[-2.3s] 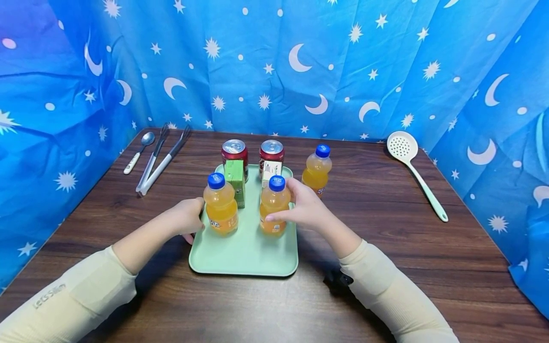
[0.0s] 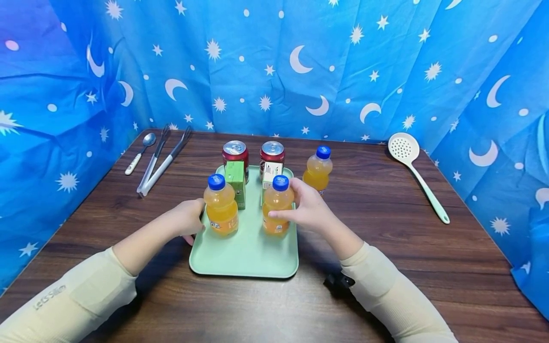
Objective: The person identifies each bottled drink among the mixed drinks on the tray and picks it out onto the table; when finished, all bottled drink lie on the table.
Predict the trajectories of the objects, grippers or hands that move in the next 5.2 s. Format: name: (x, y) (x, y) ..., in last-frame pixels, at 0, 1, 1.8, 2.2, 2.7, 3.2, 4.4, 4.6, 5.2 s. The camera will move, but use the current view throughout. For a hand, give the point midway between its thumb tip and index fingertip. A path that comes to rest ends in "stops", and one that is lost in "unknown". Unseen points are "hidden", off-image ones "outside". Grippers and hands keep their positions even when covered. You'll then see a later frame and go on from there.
orange soda bottle with blue cap: (278, 207) (284, 202) (288, 200) (292, 199) (305, 192) (313, 189) (335, 183) (340, 183) (347, 185)
right hand: (276, 199) (285, 195) (288, 193) (292, 190) (304, 182) (314, 175) (337, 170) (341, 170) (349, 170)

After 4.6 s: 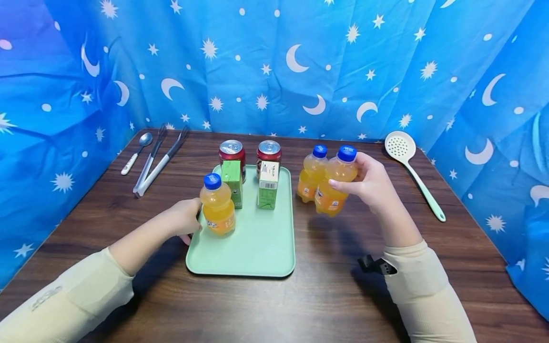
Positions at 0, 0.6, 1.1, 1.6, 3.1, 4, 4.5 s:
orange soda bottle with blue cap: (336, 182) (344, 184) (346, 183) (348, 180) stops
right hand: (337, 168) (345, 169) (348, 168) (351, 167) (355, 167) stops

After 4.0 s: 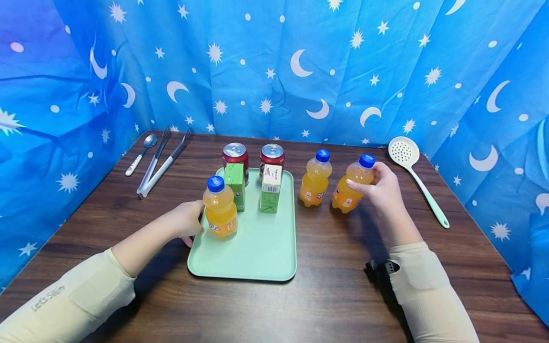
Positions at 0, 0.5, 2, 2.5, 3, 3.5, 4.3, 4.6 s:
right hand: (359, 171) (359, 173) (361, 175) (362, 175) (365, 170) (377, 162) (380, 161) (373, 161)

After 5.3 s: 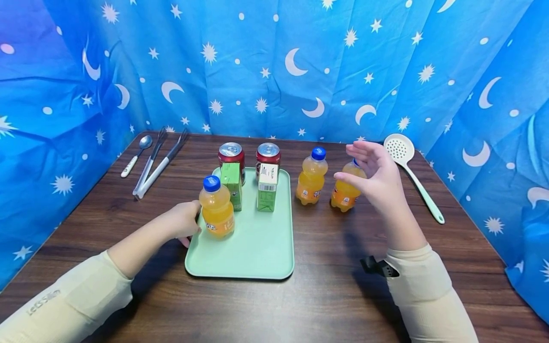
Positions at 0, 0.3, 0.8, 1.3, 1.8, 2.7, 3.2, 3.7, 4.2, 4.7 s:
right hand: (349, 159) (339, 160) (324, 157) (316, 158) (304, 158) (272, 163) (255, 167) (238, 180) (228, 190) (224, 191)

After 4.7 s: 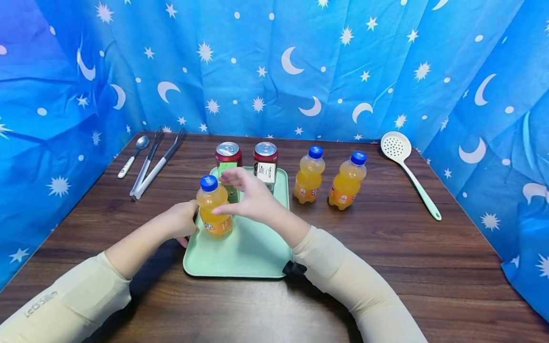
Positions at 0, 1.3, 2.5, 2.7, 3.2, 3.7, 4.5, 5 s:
right hand: (222, 190) (216, 196) (214, 198) (214, 197) (215, 197) (215, 197) (215, 201) (219, 205)

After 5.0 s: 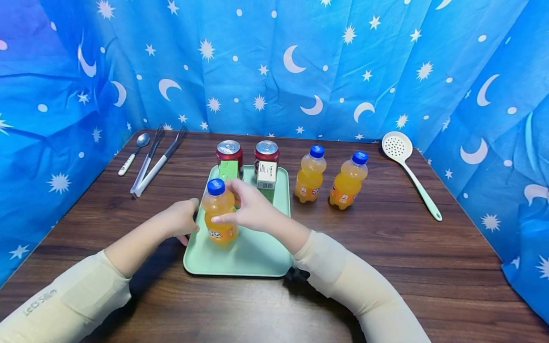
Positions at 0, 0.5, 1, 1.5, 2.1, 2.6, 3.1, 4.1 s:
orange soda bottle with blue cap: (220, 212) (224, 213) (229, 214) (235, 214) (241, 213) (245, 214) (246, 215) (254, 215)
right hand: (219, 203) (224, 203) (229, 203) (234, 203) (241, 202) (245, 203) (246, 204) (254, 203)

